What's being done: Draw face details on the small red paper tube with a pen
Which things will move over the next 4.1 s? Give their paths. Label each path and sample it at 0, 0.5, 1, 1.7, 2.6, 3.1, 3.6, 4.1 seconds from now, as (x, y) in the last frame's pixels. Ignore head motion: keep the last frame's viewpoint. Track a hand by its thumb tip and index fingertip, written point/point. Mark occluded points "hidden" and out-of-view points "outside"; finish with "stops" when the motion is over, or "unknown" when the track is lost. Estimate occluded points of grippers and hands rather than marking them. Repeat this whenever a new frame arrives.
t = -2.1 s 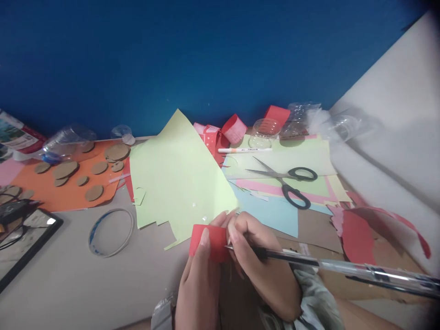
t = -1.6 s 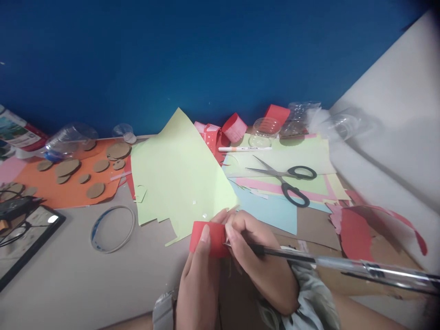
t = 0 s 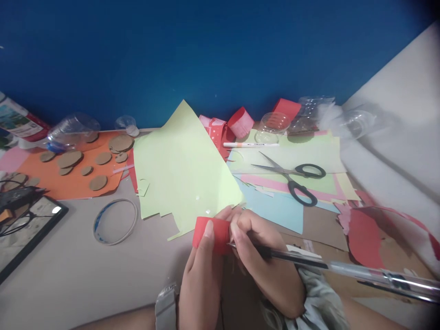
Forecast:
clear pen with black grip: (311, 263) (310, 265) (310, 264) (310, 272) (305, 275) (303, 282) (305, 280) (303, 285)
right hand: (232, 219)/(243, 250) (231, 223)/(243, 252) (230, 224)/(243, 254) (230, 226)/(241, 253) (225, 232)/(243, 259) (224, 236)/(246, 262) (229, 232)/(242, 261) (225, 235)/(240, 263)

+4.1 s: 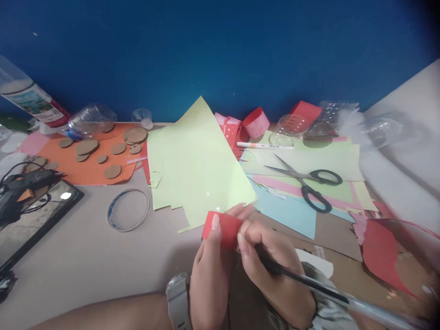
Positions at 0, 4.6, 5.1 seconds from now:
clear pen with black grip: (320, 287) (330, 266) (326, 270)
right hand: (238, 232)/(253, 260) (249, 215)/(255, 244) (245, 220)/(256, 250)

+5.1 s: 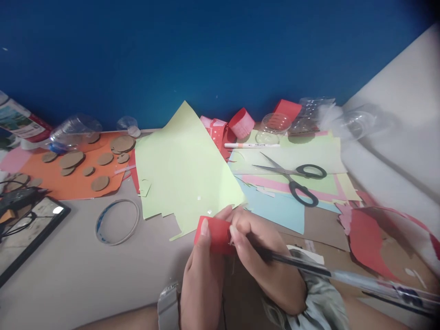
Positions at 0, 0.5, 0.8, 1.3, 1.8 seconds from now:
clear pen with black grip: (309, 267) (312, 253) (311, 264) (317, 238) (329, 245)
left hand: (206, 214)/(233, 208) (206, 216)/(231, 211) (206, 216)/(232, 210) (213, 215)/(233, 207) (217, 214)/(235, 209)
right hand: (233, 222)/(245, 251) (230, 220)/(245, 248) (231, 222)/(245, 247) (238, 209)/(246, 235) (239, 201)/(246, 227)

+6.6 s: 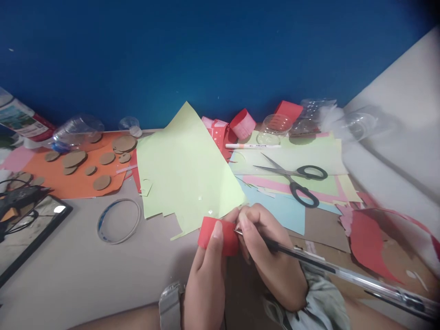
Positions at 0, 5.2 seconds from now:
clear pen with black grip: (315, 261) (312, 271)
right hand: (240, 210)/(244, 239) (235, 221)/(243, 248)

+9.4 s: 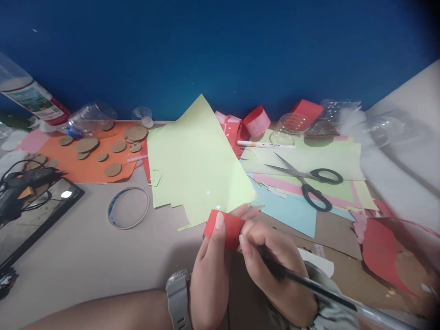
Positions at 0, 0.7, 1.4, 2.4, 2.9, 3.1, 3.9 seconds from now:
clear pen with black grip: (323, 291) (323, 290) (316, 296) (347, 257) (344, 260) (343, 254) (344, 253)
right hand: (240, 232)/(261, 262) (239, 230)/(258, 260) (234, 238)/(255, 260) (259, 199)/(259, 227) (254, 200)/(250, 226) (253, 201)/(252, 225) (254, 202)/(255, 227)

